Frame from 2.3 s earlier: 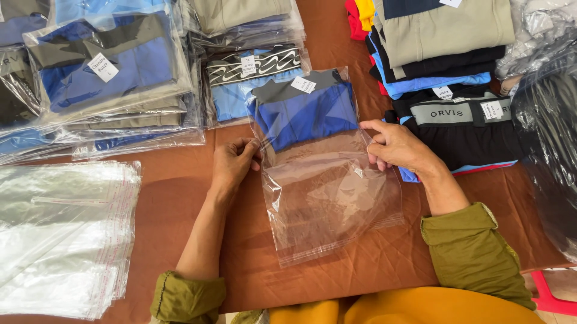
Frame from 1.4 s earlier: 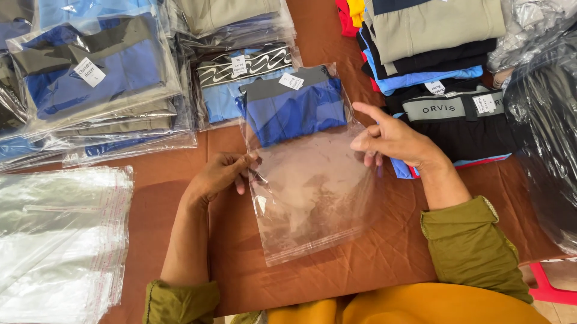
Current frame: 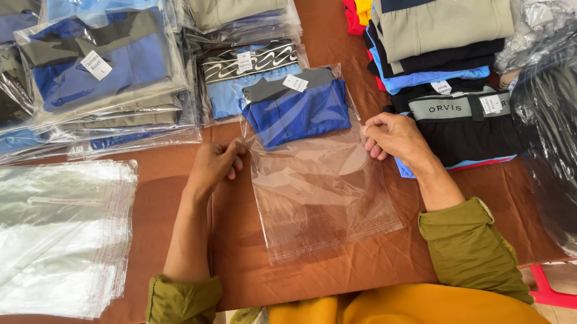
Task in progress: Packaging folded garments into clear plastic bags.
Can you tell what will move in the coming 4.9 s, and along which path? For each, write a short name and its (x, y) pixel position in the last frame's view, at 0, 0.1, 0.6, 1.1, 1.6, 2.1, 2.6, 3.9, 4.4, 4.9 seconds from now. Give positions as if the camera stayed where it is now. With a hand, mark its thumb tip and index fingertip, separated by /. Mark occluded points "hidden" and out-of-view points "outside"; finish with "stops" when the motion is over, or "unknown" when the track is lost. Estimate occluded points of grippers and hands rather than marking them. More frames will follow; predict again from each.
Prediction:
blue boxer shorts in clear plastic bag: (301, 122) (301, 124) (300, 122) (300, 122) (299, 115) (306, 123) (302, 88) (307, 151) (306, 150) (306, 146)
left hand: (240, 144)/(247, 153) (245, 150)/(250, 157) (249, 151)/(255, 156) (252, 156)/(252, 163) (246, 139)/(244, 134) (233, 125)/(236, 130) (232, 127)/(236, 132) (255, 193)/(246, 193) (342, 208)/(332, 156) (345, 215)/(335, 162)
right hand: (368, 133)/(364, 128) (367, 132)/(363, 134) (365, 132)/(361, 135) (364, 134)/(359, 138) (368, 120)/(363, 117) (399, 97)/(388, 96) (390, 106)/(385, 107) (363, 169)/(376, 169) (368, 114)/(363, 114) (362, 102)/(361, 102)

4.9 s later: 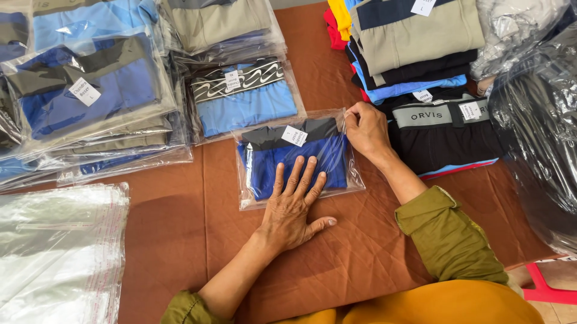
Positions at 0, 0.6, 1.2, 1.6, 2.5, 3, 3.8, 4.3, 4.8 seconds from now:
left hand: (338, 224)/(325, 173) (290, 175)/(268, 142) (278, 163)/(265, 136) unknown
right hand: (349, 113)/(348, 113) (307, 155)/(305, 122) (303, 157)/(302, 125) (303, 157)/(302, 125) (303, 158)/(302, 125) (304, 158)/(302, 126) (296, 174)/(294, 138) stops

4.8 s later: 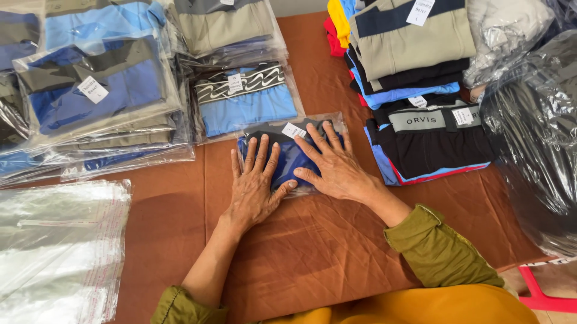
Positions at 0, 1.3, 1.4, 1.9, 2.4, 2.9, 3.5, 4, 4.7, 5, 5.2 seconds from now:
blue boxer shorts in clear plastic bag: (293, 156) (296, 157) (296, 156) (297, 158) (299, 158) (290, 153) (290, 150) (287, 147) (278, 134) (258, 109) (248, 96)
left hand: (296, 182)/(277, 146) (251, 158)/(232, 146) (252, 160)/(238, 148) (254, 162)/(243, 154) (245, 162)/(225, 144) (246, 162)/(241, 163) (257, 177)/(243, 177) (251, 162)/(239, 148) (237, 153)/(231, 136) (221, 129)/(214, 114) (215, 108)/(192, 91)
right hand: (296, 174)/(295, 138) (337, 132)/(348, 132) (337, 133)/(346, 133) (339, 131)/(341, 130) (345, 131)/(344, 111) (341, 138)/(341, 135) (339, 149)/(336, 146) (341, 152)/(329, 141) (334, 137)/(325, 128) (311, 109)/(305, 101) (298, 93)/(295, 83)

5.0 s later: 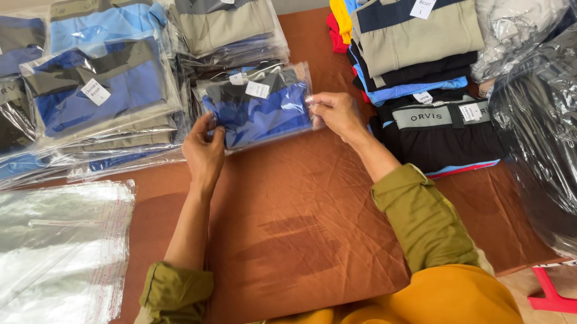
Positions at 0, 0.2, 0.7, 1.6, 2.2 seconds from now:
blue boxer shorts in clear plastic bag: (258, 109) (248, 96) stops
left hand: (221, 129)/(214, 114) (215, 108)/(192, 92) (263, 132)/(238, 108) (264, 139)/(242, 112) (115, 175)/(93, 174)
right hand: (312, 108)/(306, 100) (299, 92)/(296, 81) (286, 124)/(287, 97) (322, 179)/(318, 156) (326, 177)/(319, 153)

